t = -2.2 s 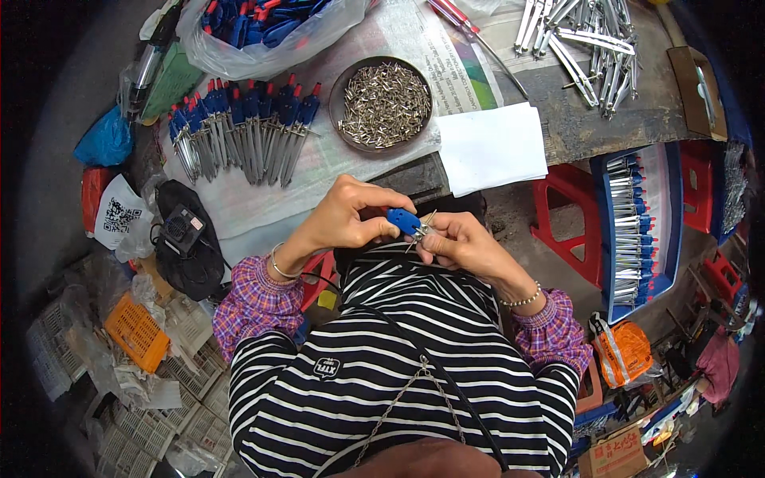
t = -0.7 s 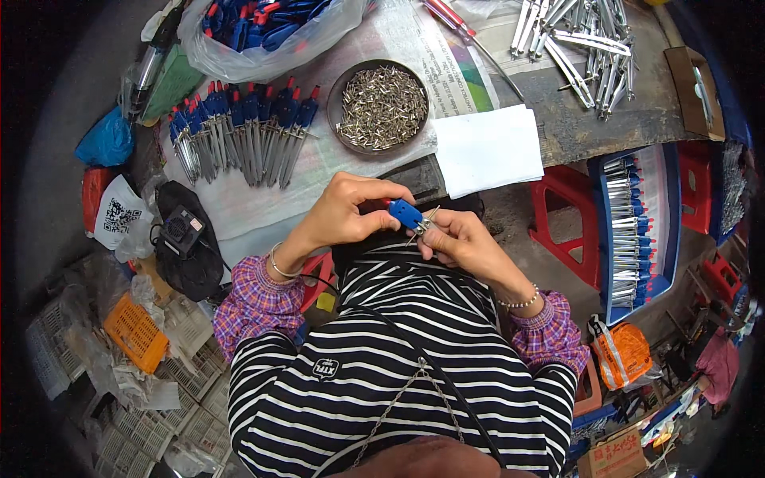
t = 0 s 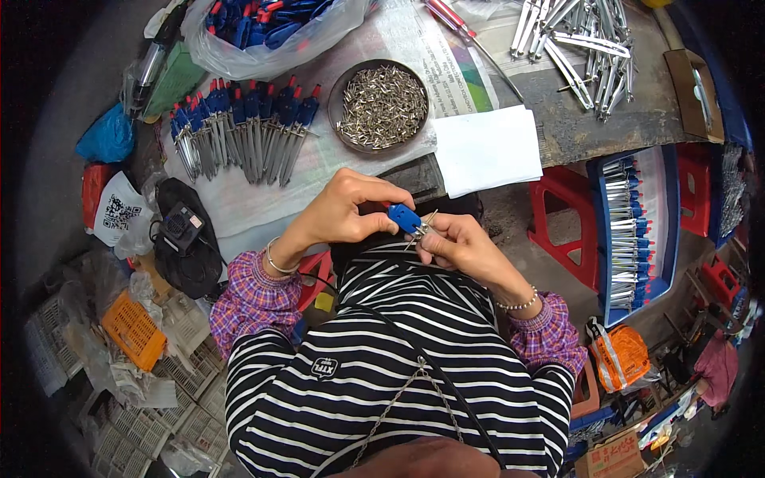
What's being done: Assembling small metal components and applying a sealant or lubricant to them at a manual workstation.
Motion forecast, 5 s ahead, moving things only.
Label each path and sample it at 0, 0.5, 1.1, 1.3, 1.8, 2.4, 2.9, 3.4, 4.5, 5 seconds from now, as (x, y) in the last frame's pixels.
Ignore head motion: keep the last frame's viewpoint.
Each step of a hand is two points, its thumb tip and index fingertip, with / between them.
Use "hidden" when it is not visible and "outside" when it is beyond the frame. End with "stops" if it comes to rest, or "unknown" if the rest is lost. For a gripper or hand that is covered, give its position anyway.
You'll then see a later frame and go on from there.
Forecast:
metal compass with blue head and red tip: (416, 228) (415, 228) (414, 227) (414, 227) (422, 217) (432, 207) (432, 204) (473, 153) (444, 186) (441, 190)
small metal rivet: hidden hidden hidden hidden hidden hidden (371, 118) (402, 155) hidden hidden
left hand: (396, 229)/(408, 205) (392, 225)/(406, 203) (392, 226)/(405, 204) (390, 226)/(405, 204) (376, 194)/(395, 160) (371, 123)/(374, 112) (357, 124)/(367, 112) (395, 148)/(399, 139) (419, 175)/(419, 166) (419, 185)/(417, 149)
right hand: (419, 238)/(411, 240) (420, 239)/(411, 244) (418, 237)/(408, 236) (418, 238)/(408, 238) (425, 227)/(416, 225) (433, 218)/(423, 212) (433, 215)/(423, 211) (473, 167)/(458, 152) (444, 201)/(434, 190) (444, 206)/(436, 180)

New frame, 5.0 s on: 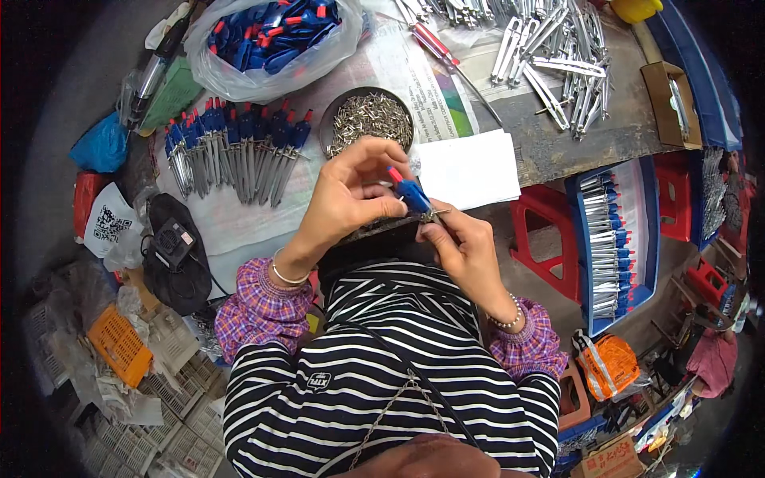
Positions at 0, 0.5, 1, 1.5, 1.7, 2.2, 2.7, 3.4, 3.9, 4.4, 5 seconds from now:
metal compass with blue head and red tip: (424, 212) (419, 219) (435, 207) (429, 211) (427, 210) (422, 211) (419, 214) (417, 225) stops
small metal rivet: hidden hidden hidden (369, 141) (377, 156) hidden hidden hidden hidden hidden hidden
left hand: (404, 207)/(402, 173) (400, 215)/(403, 185) (386, 181)/(394, 149) (358, 145)/(359, 135) (369, 159)/(369, 151) (396, 196)/(397, 190) (395, 200)/(395, 193) (394, 215)/(401, 187) (397, 218)/(402, 193) stops
right hand: (428, 227)/(420, 202) (421, 233)/(412, 215) (434, 222)/(423, 214) (429, 223)/(418, 216) (426, 223)/(416, 213) (421, 226)/(413, 212) (419, 230)/(410, 215) (419, 240)/(411, 215) (419, 244)/(409, 223) (419, 244)/(412, 221) (422, 241)/(412, 233)

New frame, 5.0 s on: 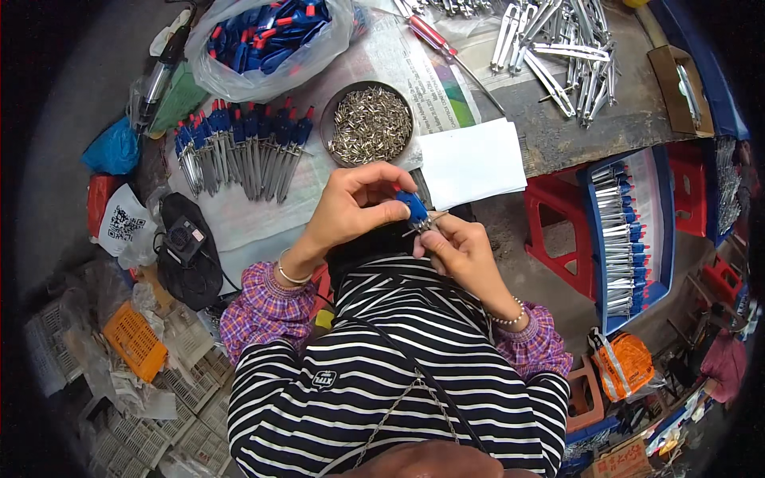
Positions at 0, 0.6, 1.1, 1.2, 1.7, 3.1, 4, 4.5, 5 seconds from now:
metal compass with blue head and red tip: (421, 221) (420, 245) (420, 254) (422, 254) (477, 225) (462, 210) (462, 214) (466, 227) (450, 251)
red-handled screwdriver: (455, 56) (455, 56) (455, 56) (455, 56) (455, 56) (426, 211) (460, 126) (424, 52) (435, 67)
left hand: (405, 213)/(409, 187) (398, 247)/(409, 220) (409, 269)/(419, 240) (410, 269)/(420, 240) (429, 87)/(451, 72) (454, 216)/(459, 214) (442, 128)/(464, 120) (404, 52)/(429, 49) (431, 249)/(444, 232)
right hand: (427, 234)/(417, 226) (425, 255)/(414, 252) (419, 254)/(413, 257) (420, 253)/(415, 259) (476, 214)/(465, 218) (452, 210)/(445, 205) (456, 208)/(448, 206) (468, 219)/(453, 222) (449, 246)/(436, 252)

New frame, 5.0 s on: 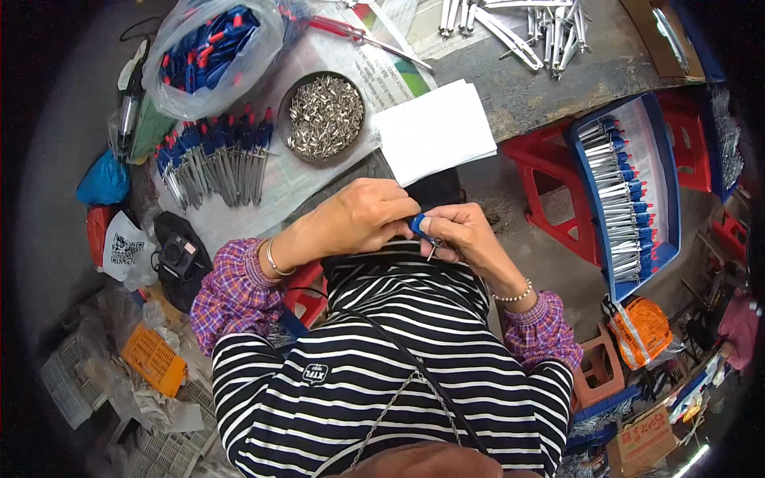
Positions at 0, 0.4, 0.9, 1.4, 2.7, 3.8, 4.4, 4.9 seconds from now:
metal compass with blue head and red tip: (426, 231) (416, 246) (409, 259) (411, 256) (409, 257) (444, 221) (439, 202) (434, 197)
left hand: (406, 231)/(416, 212) (402, 257)/(410, 231) (394, 265)/(406, 247) (395, 262)/(404, 243) (392, 262)/(399, 238) (407, 156)/(416, 121) (389, 123)/(409, 95) (356, 46)/(377, 25)
right hand: (424, 225)/(413, 233) (414, 246)/(408, 251) (408, 258)/(402, 268) (409, 256)/(399, 259) (412, 253)/(407, 249) (442, 209)/(431, 219) (433, 193)/(424, 198) (423, 190)/(417, 191)

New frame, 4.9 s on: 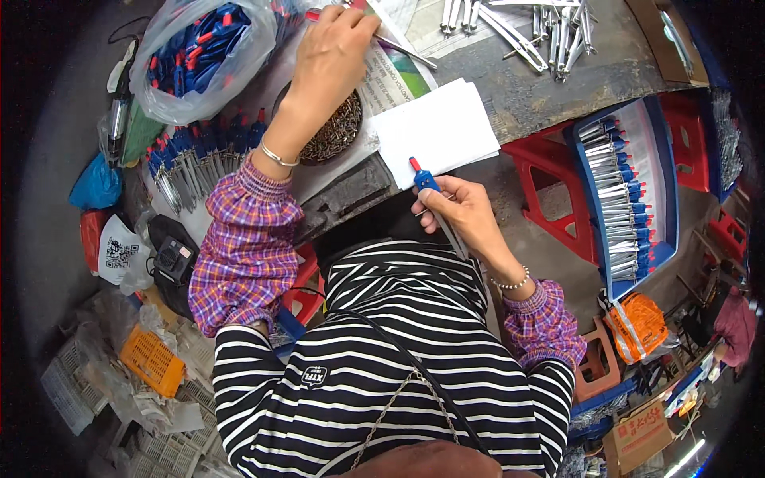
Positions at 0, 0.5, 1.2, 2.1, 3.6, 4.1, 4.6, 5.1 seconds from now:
metal compass with blue head and red tip: (434, 200) (425, 199) (427, 203) (427, 195) hidden hidden hidden (227, 186)
red-handled screwdriver: (369, 33) (357, 128) (378, 215) (380, 112) (360, 44) stops
left hand: (355, 43)/(377, 22) (391, 155)/(399, 143) (413, 197)/(421, 192) (368, 112)/(395, 101) (224, 136)/(219, 113) (217, 144)/(212, 126) (250, 159)/(250, 136) (425, 212)/(431, 197)

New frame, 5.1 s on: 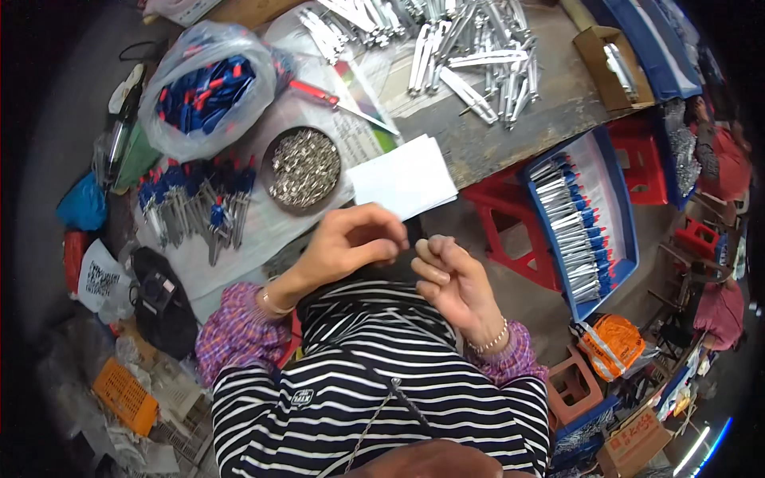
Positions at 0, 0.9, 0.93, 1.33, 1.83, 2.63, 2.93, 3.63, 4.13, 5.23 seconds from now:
bare metal compass legs: hidden hidden hidden hidden hidden (511, 16) (511, 16) (444, 248) (394, 241) (405, 238)
left hand: (392, 250)/(397, 237) (394, 252)/(402, 253) (394, 250)/(401, 249) (388, 228)/(394, 230) (395, 254)/(403, 253) (398, 290)/(408, 280) (400, 291)/(409, 281) (417, 246)/(429, 217) (396, 244)/(400, 218) (398, 238)/(401, 217)
right hand: (451, 242)/(434, 252) (418, 232)/(405, 246) (420, 232)/(407, 245) (443, 214)/(451, 259) (455, 221)/(451, 221) (514, 47)/(523, 42) (528, 47)/(529, 47) (457, 219)/(452, 209) (401, 250)/(401, 215) (399, 249)/(392, 235)

